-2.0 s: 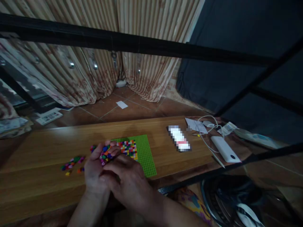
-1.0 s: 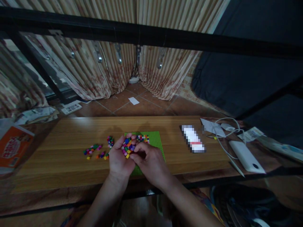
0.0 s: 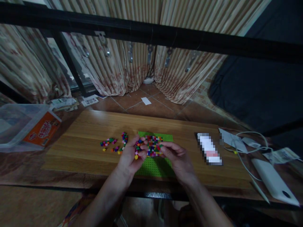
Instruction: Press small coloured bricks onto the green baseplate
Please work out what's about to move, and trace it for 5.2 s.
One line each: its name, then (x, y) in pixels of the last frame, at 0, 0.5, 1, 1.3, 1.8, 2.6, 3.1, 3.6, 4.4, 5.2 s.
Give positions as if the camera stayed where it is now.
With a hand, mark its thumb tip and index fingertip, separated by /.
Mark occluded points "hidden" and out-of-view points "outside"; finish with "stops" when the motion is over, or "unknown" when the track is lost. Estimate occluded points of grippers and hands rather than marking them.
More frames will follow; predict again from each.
handful of small coloured bricks: (139, 148) (151, 161) (155, 161) (138, 151) (133, 150) (140, 156) (146, 160) (131, 148) (137, 152) (143, 149)
small dark green brick: (160, 146) (158, 147) (161, 151) (171, 146) (158, 147) hidden hidden hidden hidden hidden
small red brick: hidden (157, 151) (158, 154) (141, 141) (137, 140) (145, 146) (152, 147) (158, 148) hidden hidden
small yellow brick: (136, 157) (145, 172) (137, 166) (132, 162) (128, 161) (134, 167) (139, 170) (126, 159) (134, 163) hidden
left hand: (140, 138)/(143, 140) (158, 147)/(158, 151) (159, 150)/(159, 158) (142, 140)/(142, 145) (137, 139)/(138, 143) (145, 143)/(146, 149) (154, 147)/(153, 152) (135, 137)/(138, 139) (141, 141)/(144, 143) (142, 137)/(146, 139)
right hand: (161, 148)/(159, 145) (160, 150)/(159, 146) (160, 153)/(159, 151) (171, 147)/(170, 145) (158, 150)/(158, 148) (155, 149)/(157, 148) (154, 149)/(151, 147) (159, 149)/(159, 148) (157, 147)/(160, 146) (141, 161)/(140, 164)

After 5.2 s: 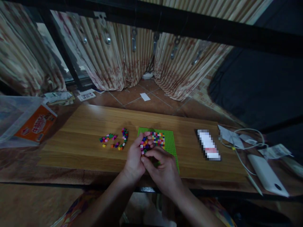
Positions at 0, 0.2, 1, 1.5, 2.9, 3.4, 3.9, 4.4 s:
handful of small coloured bricks: (146, 145) (147, 145) (134, 140) (133, 140) (146, 145) (143, 142) (136, 140) (136, 140)
small dark brick: hidden hidden hidden hidden (153, 148) (167, 142) stops
left hand: (145, 133)/(149, 135) (145, 133)/(150, 134) (131, 129)/(134, 128) (131, 129)/(134, 127) (143, 133)/(150, 132) (139, 132)/(143, 130) (131, 130)/(136, 127) (131, 129)/(136, 127)
right hand: (144, 157)/(143, 160) (144, 157)/(144, 157) (165, 146)/(162, 145) (160, 146)/(162, 144) (152, 151)/(152, 149) (168, 144)/(166, 141) (166, 146)/(164, 146) (168, 146)/(165, 142)

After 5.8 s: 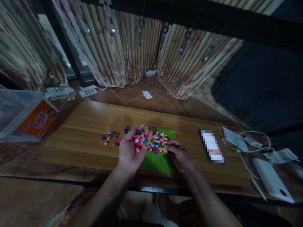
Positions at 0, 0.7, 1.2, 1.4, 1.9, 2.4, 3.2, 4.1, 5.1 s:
handful of small coloured bricks: (140, 139) (152, 146) (153, 147) (153, 146) (145, 141) (141, 140) (153, 147) (141, 141) (146, 143)
small pink brick: hidden hidden hidden (159, 148) (175, 145) (168, 144) hidden hidden hidden
small lavender brick: hidden (156, 147) (157, 148) (157, 147) (151, 144) (145, 141) (157, 148) (145, 142) (150, 145)
left hand: (136, 129)/(142, 127) (149, 133)/(155, 133) (150, 135)/(157, 134) (149, 135)/(156, 134) (141, 130)/(146, 129) (137, 129)/(143, 127) (150, 134)/(157, 134) (138, 129)/(143, 128) (142, 130)/(148, 130)
right hand: (165, 146)/(169, 144) (157, 151)/(156, 149) (162, 150)/(159, 150) (161, 153)/(157, 149) (173, 147)/(174, 145) (166, 145)/(168, 144) (167, 149)/(164, 145) (171, 147)/(169, 148) (167, 146)/(169, 146)

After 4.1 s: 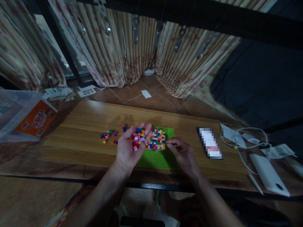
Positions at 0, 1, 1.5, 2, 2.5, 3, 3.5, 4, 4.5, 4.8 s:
handful of small coloured bricks: (138, 138) (143, 140) (147, 144) (141, 141) (136, 140) (133, 138) (137, 138) (146, 142) (147, 145) (136, 141)
small lavender brick: (142, 139) (147, 142) (152, 145) (160, 140) (163, 141) (161, 142) (162, 143) hidden hidden hidden
small purple brick: hidden hidden hidden hidden hidden hidden hidden hidden (154, 140) (163, 138)
left hand: (135, 126)/(140, 125) (139, 128)/(145, 127) (145, 130)/(153, 131) (138, 129)/(144, 128) (131, 127)/(137, 126) (129, 126)/(135, 125) (132, 127)/(139, 126) (142, 130)/(151, 129) (146, 133)/(155, 128) (134, 131)/(139, 129)
right hand: (168, 144)/(166, 145) (164, 143)/(166, 143) (152, 149)/(148, 147) (164, 140)/(162, 139) (163, 142)/(162, 141) (162, 144)/(162, 143) (161, 143)/(166, 142) (165, 140)/(161, 137) (155, 141)/(152, 139) (163, 138)/(161, 138)

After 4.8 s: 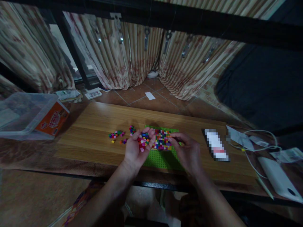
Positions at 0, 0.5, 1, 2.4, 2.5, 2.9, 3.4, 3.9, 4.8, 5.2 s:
handful of small coloured bricks: (143, 141) (138, 139) (139, 139) (149, 145) (150, 145) (154, 150) (148, 146) (142, 142) (150, 149) (153, 153)
small purple brick: (170, 138) (164, 144) (165, 140) hidden hidden hidden hidden hidden hidden hidden
small orange brick: hidden hidden hidden hidden hidden (161, 141) (170, 137) (163, 143) hidden hidden
small yellow brick: hidden hidden hidden hidden hidden hidden (153, 137) (147, 135) (156, 141) (159, 145)
left hand: (141, 131)/(146, 130) (137, 130)/(141, 129) (137, 130)/(142, 128) (148, 132)/(157, 131) (149, 133)/(157, 133) (161, 141)/(163, 145) (154, 140)/(152, 142) (147, 136)/(148, 139) (157, 142)/(156, 146) (162, 145)/(161, 149)
right hand: (169, 139)/(168, 138) (165, 144)/(163, 146) (166, 141)/(167, 139) (156, 150)/(153, 146) (159, 147)/(155, 145) (164, 139)/(161, 140) (168, 137)/(166, 139) (164, 144)/(163, 144) (167, 140)/(166, 139) (161, 144)/(158, 145)

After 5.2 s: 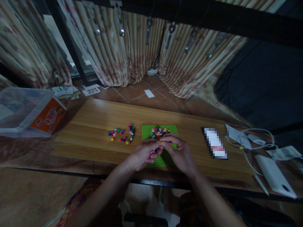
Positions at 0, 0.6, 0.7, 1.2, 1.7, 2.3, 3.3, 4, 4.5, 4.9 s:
handful of small coloured bricks: (154, 151) (139, 140) (139, 140) (145, 143) (151, 147) (153, 147) (145, 142) (146, 143) (148, 148) (147, 149)
small blue brick: hidden hidden hidden (148, 140) (155, 143) (157, 142) (158, 143) hidden hidden hidden
left hand: (163, 143)/(161, 147) (145, 132)/(146, 135) (146, 132)/(147, 135) (150, 132)/(153, 138) (157, 134)/(157, 140) (159, 140)/(157, 143) (149, 133)/(152, 138) (146, 130)/(155, 130) (150, 134)/(159, 133) (151, 135)/(157, 133)
right hand: (161, 142)/(159, 143) (163, 142)/(160, 143) (163, 141)/(161, 142) (163, 141)/(161, 142) (156, 145)/(151, 141) (158, 144)/(155, 139) (160, 142)/(159, 142) (162, 141)/(157, 135) (155, 145)/(149, 140) (153, 145)/(148, 143)

